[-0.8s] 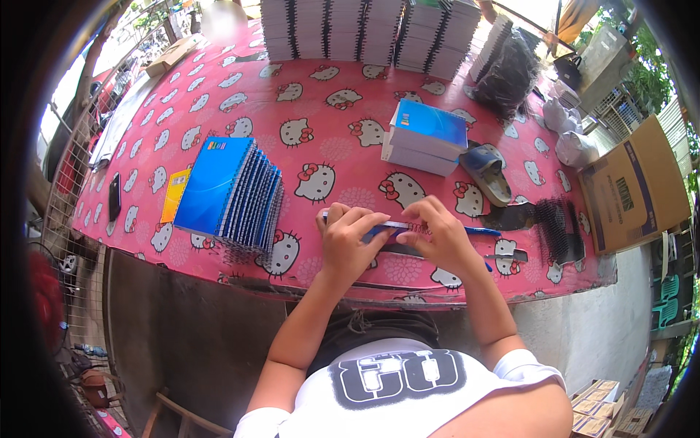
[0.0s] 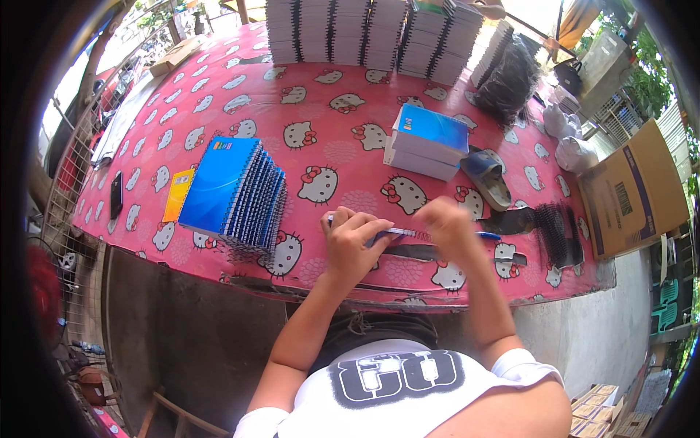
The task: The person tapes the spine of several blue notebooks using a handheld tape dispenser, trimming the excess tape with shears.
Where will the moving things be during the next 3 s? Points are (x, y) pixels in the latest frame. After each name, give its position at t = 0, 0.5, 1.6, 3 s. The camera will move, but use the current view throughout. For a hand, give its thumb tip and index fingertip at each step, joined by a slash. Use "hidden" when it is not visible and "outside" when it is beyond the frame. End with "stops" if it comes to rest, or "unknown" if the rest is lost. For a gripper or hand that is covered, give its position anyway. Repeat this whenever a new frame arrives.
blue spiral notebook: (381, 232) (390, 234) (382, 221) (353, 206)
blue-grey slide sandal: (487, 178) (472, 201) (393, 181) (472, 174)
blue-handled cutting pliers: (485, 238) (485, 238) hidden (392, 250)
left hand: (391, 237)/(388, 226) (397, 236)/(387, 223) (356, 213)/(351, 192) (366, 226)/(357, 216)
right hand: (428, 212)/(431, 209) (468, 204)/(473, 193) (413, 201)/(409, 187) (404, 262)/(410, 232)

